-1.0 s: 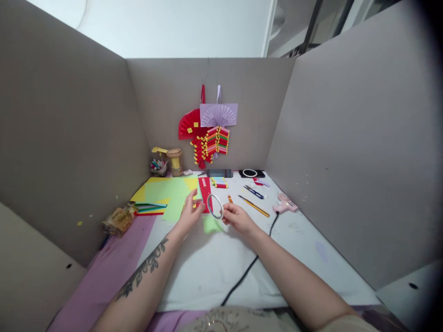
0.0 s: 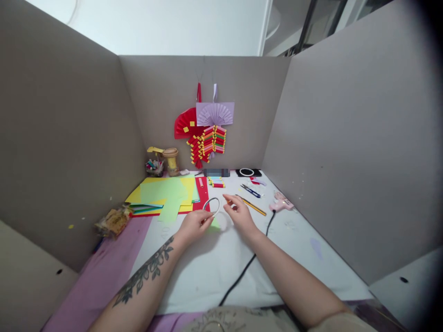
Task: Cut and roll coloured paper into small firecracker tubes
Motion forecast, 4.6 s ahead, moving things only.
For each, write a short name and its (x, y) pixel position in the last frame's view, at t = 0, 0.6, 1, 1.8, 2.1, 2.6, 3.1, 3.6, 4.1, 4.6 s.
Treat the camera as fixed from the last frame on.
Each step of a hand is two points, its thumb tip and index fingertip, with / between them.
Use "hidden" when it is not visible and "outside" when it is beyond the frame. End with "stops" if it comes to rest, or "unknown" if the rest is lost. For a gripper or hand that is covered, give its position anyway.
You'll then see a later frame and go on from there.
thin roll of white tape: (211, 207) (214, 209) (216, 209) (203, 205) (200, 203) (172, 201) stops
left hand: (213, 219)/(217, 220) (213, 220)/(216, 222) (212, 217)/(213, 222) (205, 212)/(209, 215) (204, 211)/(207, 214) (182, 202)/(180, 203) (202, 223)/(204, 221) (204, 228)/(208, 226) (203, 234)/(210, 234) (204, 234)/(211, 234)
right hand: (225, 205)/(223, 198) (226, 206)/(222, 204) (225, 207)/(222, 205) (226, 207)/(225, 209) (225, 207)/(224, 210) (227, 204)/(228, 205) (216, 210)/(218, 208) (219, 220)/(226, 219) (216, 226)/(222, 224) (216, 227)/(221, 225)

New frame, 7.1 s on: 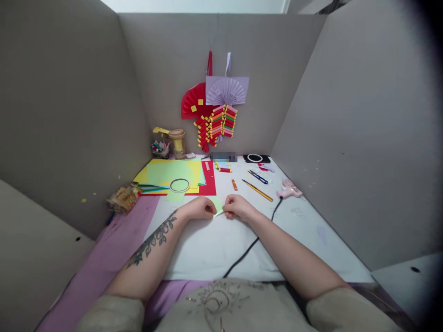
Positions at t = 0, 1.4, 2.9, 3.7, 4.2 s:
small light green paper square: (217, 206) (219, 207) (219, 189) (213, 188) (205, 184)
dark blue thread snips: (258, 177) (258, 177) (258, 177) (254, 174) (261, 167)
left hand: (209, 216)/(215, 215) (209, 217)/(216, 215) (219, 202)/(219, 191) (214, 197)/(214, 193) (212, 192)/(210, 188)
right hand: (223, 210)/(226, 206) (229, 206)/(230, 204) (222, 199)/(227, 202) (256, 179)/(257, 179) (257, 167)/(259, 168)

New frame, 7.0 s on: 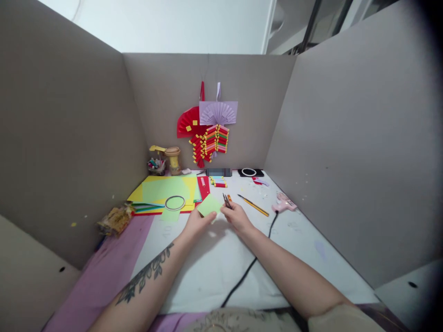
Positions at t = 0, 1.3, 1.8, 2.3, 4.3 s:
small light green paper square: (210, 206) (211, 228) stops
dark blue thread snips: (227, 202) (220, 208) (217, 213) (217, 215) (252, 212)
left hand: (215, 212)/(212, 206) (204, 223)/(205, 221) (209, 208)/(210, 206) (208, 211)/(210, 212) (202, 207)/(202, 205)
right hand: (220, 209)/(223, 211) (216, 215)/(220, 213) stops

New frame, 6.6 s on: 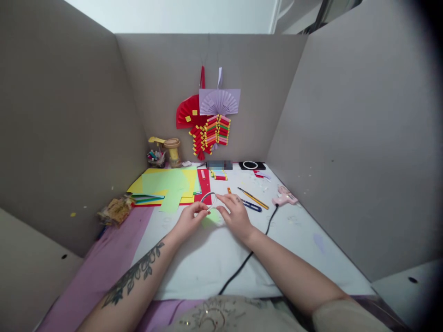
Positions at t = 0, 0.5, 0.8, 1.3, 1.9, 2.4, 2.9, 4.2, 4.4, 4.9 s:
thin roll of white tape: (208, 199) (211, 203) (203, 203) (172, 193) stops
left hand: (207, 211)/(207, 211) (209, 213)/(211, 212) (203, 209)/(206, 206) (188, 201)/(185, 193) (203, 223)/(208, 224) (203, 224)/(208, 224) stops
right hand: (220, 205)/(215, 195) (223, 204)/(220, 207) (224, 205)/(221, 207) (227, 203)/(229, 203) (217, 220)/(221, 217) (217, 220)/(221, 217) (218, 220)/(221, 216) (221, 217)/(222, 218) stops

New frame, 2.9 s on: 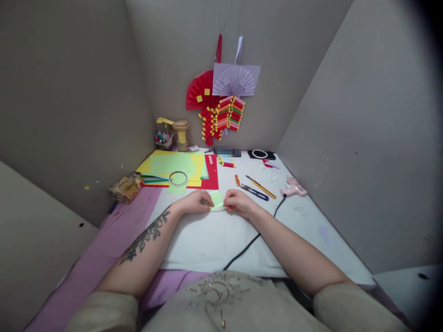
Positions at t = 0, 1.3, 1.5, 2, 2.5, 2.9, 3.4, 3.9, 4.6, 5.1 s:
small light green paper square: (217, 199) (216, 198) (217, 199) (218, 199) (219, 198) (219, 189) (213, 184) (206, 181) stops
dark blue thread snips: (256, 193) (256, 193) (256, 193) (256, 193) (256, 193) (256, 193) (256, 193) (252, 186) (229, 194) (230, 196)
left hand: (209, 209)/(214, 207) (207, 209)/(215, 207) (207, 209)/(216, 208) (208, 209)/(217, 208) (208, 209)/(216, 210) (203, 190)/(206, 186) (214, 195)/(211, 191) (211, 189)/(208, 189) (213, 190)/(210, 185) (215, 191)/(212, 186)
right hand: (224, 204)/(227, 201) (227, 202)/(228, 202) (227, 202)/(228, 203) (227, 202)/(227, 203) (225, 203)/(227, 203) (226, 196)/(230, 197) (233, 189)/(233, 191) (254, 192)/(253, 191) (226, 190)/(220, 197) (225, 189)/(221, 197)

